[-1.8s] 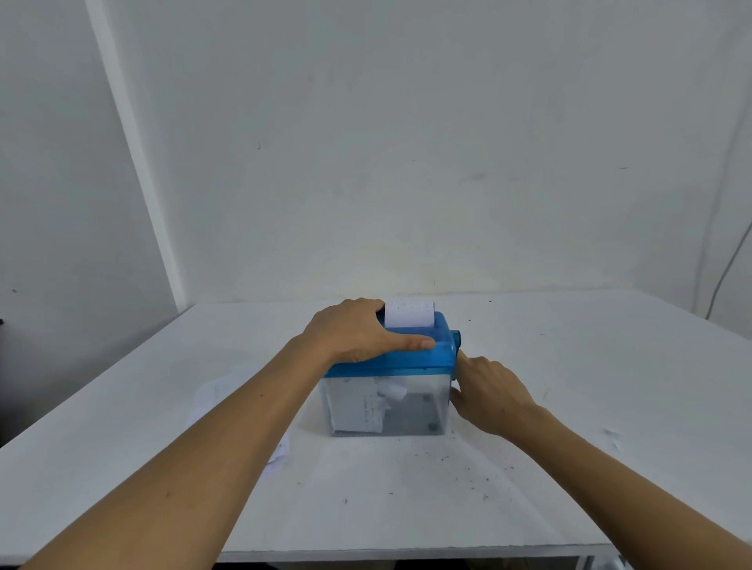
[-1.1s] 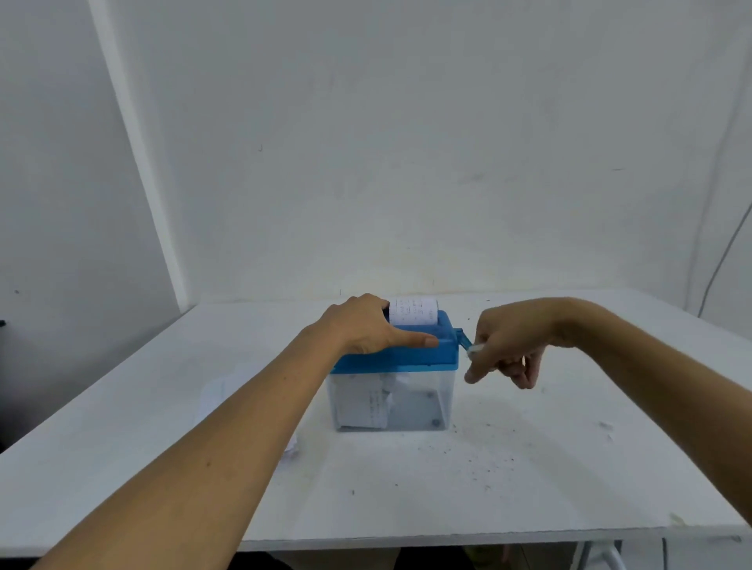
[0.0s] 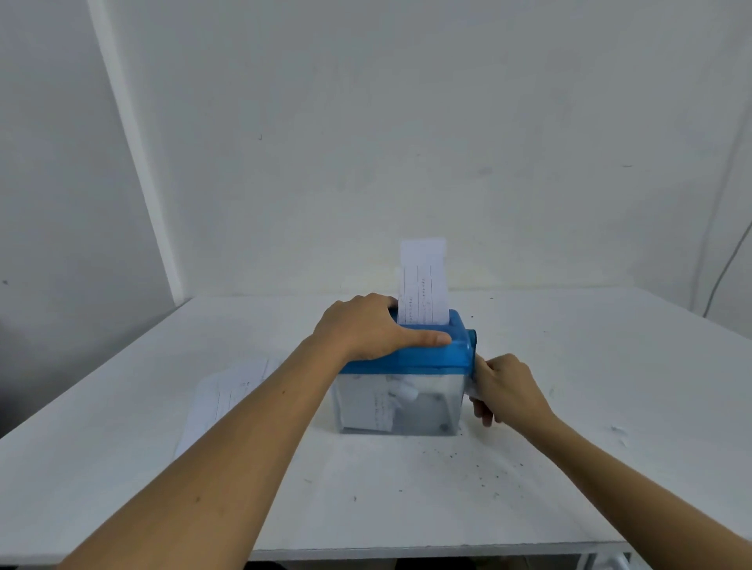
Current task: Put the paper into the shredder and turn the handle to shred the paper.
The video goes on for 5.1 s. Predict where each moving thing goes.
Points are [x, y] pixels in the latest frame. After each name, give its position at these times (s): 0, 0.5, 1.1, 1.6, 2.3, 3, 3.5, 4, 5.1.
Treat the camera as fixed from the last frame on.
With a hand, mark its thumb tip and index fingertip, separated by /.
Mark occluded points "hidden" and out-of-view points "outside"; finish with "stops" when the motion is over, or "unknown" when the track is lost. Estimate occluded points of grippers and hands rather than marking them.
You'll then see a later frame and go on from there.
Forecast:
blue shredder crank handle: [472, 370] [488, 345] [469, 316] [471, 369] [480, 306] [474, 373] [487, 317] [474, 331] [464, 308]
left hand: [447, 335]/[412, 311] [449, 340]/[416, 305] [448, 335]/[414, 302] [457, 344]/[416, 311] [455, 350]/[416, 314] [458, 346]/[406, 329] [456, 348]/[412, 325] [451, 347]/[412, 319] [454, 345]/[409, 320]
right hand: [469, 364]/[472, 398] [466, 353]/[494, 380] [454, 274]/[466, 299] [465, 370]/[469, 395] [453, 285]/[479, 315] [473, 360]/[474, 396] [473, 295]/[487, 331] [458, 296]/[467, 325] [452, 281]/[468, 292]

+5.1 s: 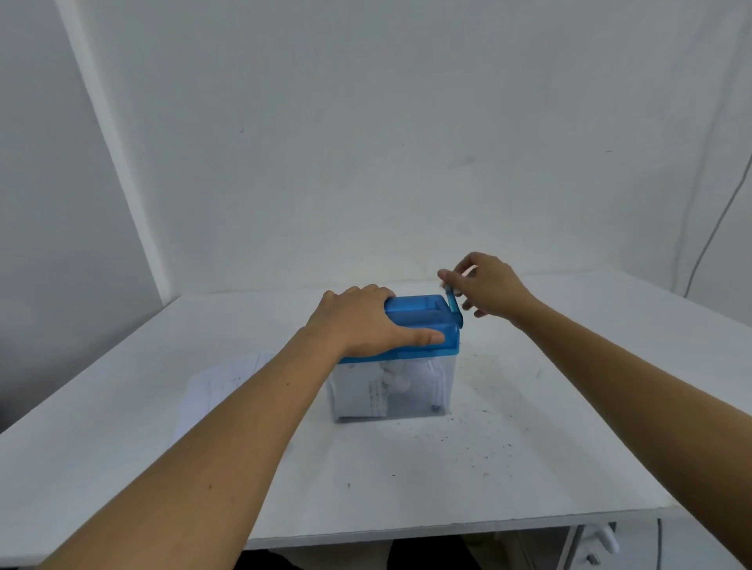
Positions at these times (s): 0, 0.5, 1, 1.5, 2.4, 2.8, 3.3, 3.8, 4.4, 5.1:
white paper slips with circled writing: hidden hidden [235, 409] [206, 410] [250, 397] [251, 384] [219, 382] [222, 324] [325, 236] [407, 279]
left hand: [441, 332]/[398, 309] [414, 271]/[382, 279] [209, 347]/[213, 348] [146, 414]/[166, 391] [233, 404]/[192, 391] [213, 405]/[181, 384] [177, 381]/[168, 371] [223, 298]/[203, 291] [320, 221]/[321, 223] [399, 288]/[397, 283]
right hand: [439, 269]/[455, 279] [406, 246]/[404, 247] [264, 297]/[260, 293] [179, 429]/[248, 390] [248, 378]/[257, 374] [257, 374]/[254, 355] [257, 373]/[255, 341] [253, 305]/[224, 305] [357, 258]/[339, 236] [419, 284]/[418, 276]

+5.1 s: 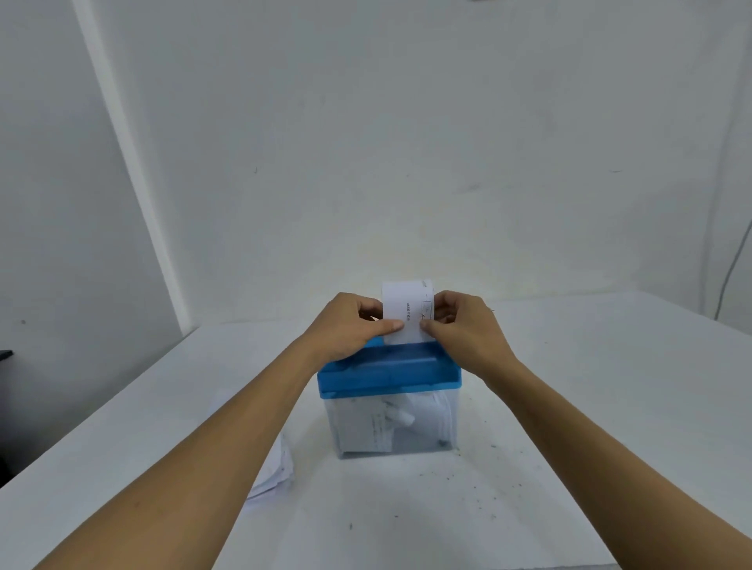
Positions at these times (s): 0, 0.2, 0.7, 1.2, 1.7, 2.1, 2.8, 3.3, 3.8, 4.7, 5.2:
blue shredder crank handle: [464, 337] [464, 337] [464, 337] [463, 352] [463, 366] [464, 387] [461, 352] [463, 352] [473, 357] stops
white paper slips with circled writing: [408, 311] [410, 316] [409, 323] [409, 326] [410, 329] [410, 329] [410, 329] [407, 317] [410, 322] [411, 337] [411, 332]
left hand: [401, 320]/[399, 315] [401, 330]/[395, 330] [398, 334]/[386, 344] [395, 337]/[394, 329] [424, 358]/[395, 338] [435, 364]/[398, 342] [434, 370]/[393, 351] [395, 323]/[393, 334] [399, 324]/[395, 334] [402, 317]/[382, 345] [403, 329]/[389, 342]
right hand: [421, 316]/[420, 307] [425, 317]/[424, 307] [476, 323]/[452, 296] [446, 388]/[444, 343] [455, 392]/[453, 374] [457, 401]/[462, 393] [480, 386]/[493, 369] [471, 384]/[490, 375] [438, 292]/[451, 283] unknown

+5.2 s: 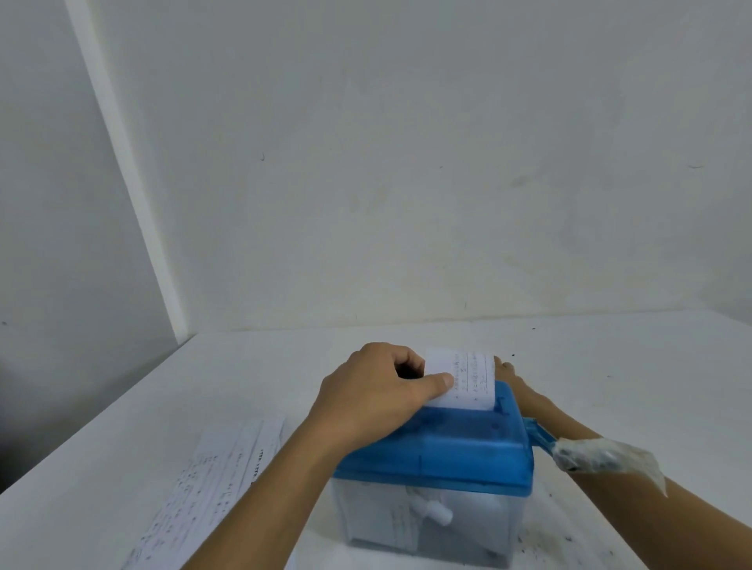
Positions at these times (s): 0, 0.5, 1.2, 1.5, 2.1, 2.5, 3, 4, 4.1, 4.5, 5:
blue shredder crank handle: [572, 452] [572, 452] [572, 452] [572, 452] [572, 452] [572, 452] [572, 452] [537, 388] [531, 377] [515, 397] [522, 446]
white paper slips with circled writing: [459, 378] [454, 387] [478, 374] [450, 352] [463, 382] [468, 399] [465, 440] [481, 470] [483, 476] [489, 502] hidden
left hand: [448, 373]/[427, 387] [444, 374]/[422, 387] [432, 369]/[424, 381] [431, 323]/[428, 353] [450, 375]/[432, 366] [441, 389]/[432, 369] [444, 386]/[431, 378] [447, 392]/[429, 367] [445, 392]/[429, 364] [458, 398]/[438, 367] [494, 441]/[436, 389]

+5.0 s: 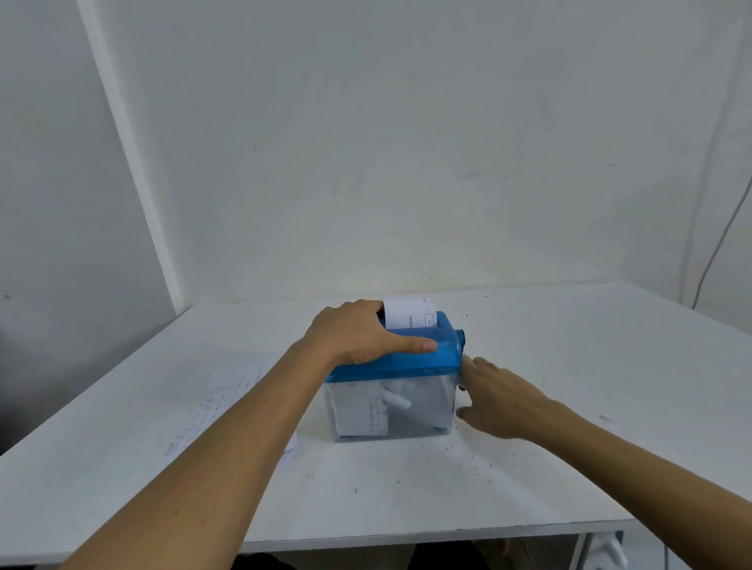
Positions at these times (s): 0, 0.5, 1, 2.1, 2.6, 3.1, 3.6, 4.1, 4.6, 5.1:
blue shredder crank handle: [461, 362] [474, 364] [469, 301] [468, 374] [472, 311] [467, 332] [475, 376] [480, 326] [463, 313] [476, 375]
left hand: [434, 341]/[399, 321] [435, 346]/[403, 324] [439, 345]/[404, 318] [445, 357]/[413, 317] [445, 356]/[416, 314] [445, 353]/[416, 324] [444, 355]/[412, 323] [445, 355]/[419, 318] [445, 354]/[409, 332] [446, 354]/[408, 318]
right hand: [453, 406]/[451, 376] [468, 377]/[493, 386] [461, 283]/[466, 281] [465, 384]/[466, 398] [451, 286]/[476, 314] [456, 331]/[463, 347] [474, 353]/[483, 391] [462, 300]/[500, 337] [446, 266]/[462, 299] [474, 374]/[480, 401]

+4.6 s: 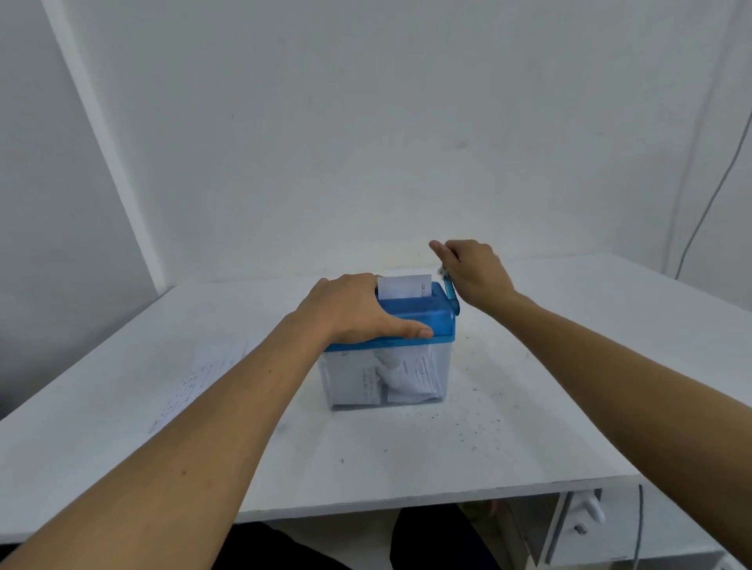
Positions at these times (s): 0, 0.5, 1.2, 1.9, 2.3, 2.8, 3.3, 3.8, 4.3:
blue shredder crank handle: [449, 284] [462, 345] [462, 278] [460, 340] [465, 349] stops
left hand: [430, 325]/[394, 305] [432, 326]/[394, 291] [432, 326]/[398, 287] [433, 325]/[399, 294] [433, 325]/[394, 288] [318, 238]/[307, 272] [194, 393]/[188, 377] [205, 434]/[179, 382] [209, 418]/[179, 378]
right hand: [432, 237]/[448, 271] [460, 345]/[466, 372] [452, 264]/[468, 286] [454, 337]/[455, 358] [455, 290]/[456, 300] [368, 242]/[376, 251] [231, 310]/[245, 313] [213, 375]/[228, 373] [189, 398]/[214, 394]

